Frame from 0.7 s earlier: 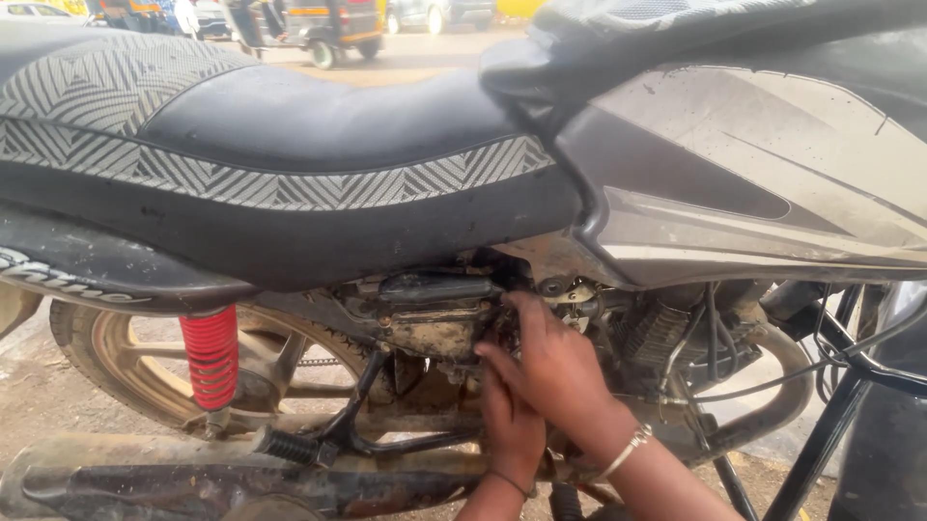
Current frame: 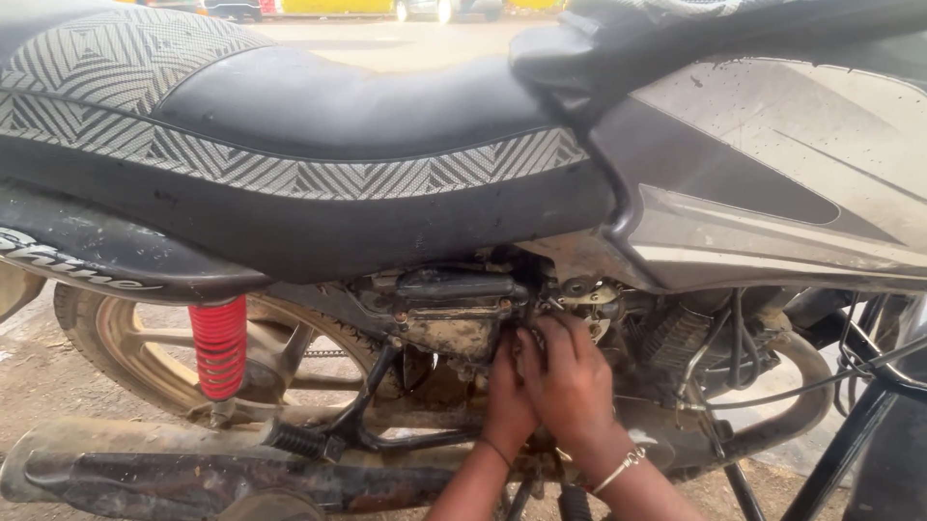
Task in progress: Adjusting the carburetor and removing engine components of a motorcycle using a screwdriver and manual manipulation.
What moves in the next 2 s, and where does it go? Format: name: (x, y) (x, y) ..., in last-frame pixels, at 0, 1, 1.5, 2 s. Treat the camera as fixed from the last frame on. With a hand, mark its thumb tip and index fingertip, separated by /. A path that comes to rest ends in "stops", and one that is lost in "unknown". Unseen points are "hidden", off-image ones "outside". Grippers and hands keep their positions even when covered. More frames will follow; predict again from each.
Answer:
left hand: (553, 355)/(538, 328) (529, 335)/(545, 327) (524, 325)/(537, 352) (525, 320)/(542, 311)
right hand: (523, 335)/(542, 320) (518, 329)/(539, 277) unknown

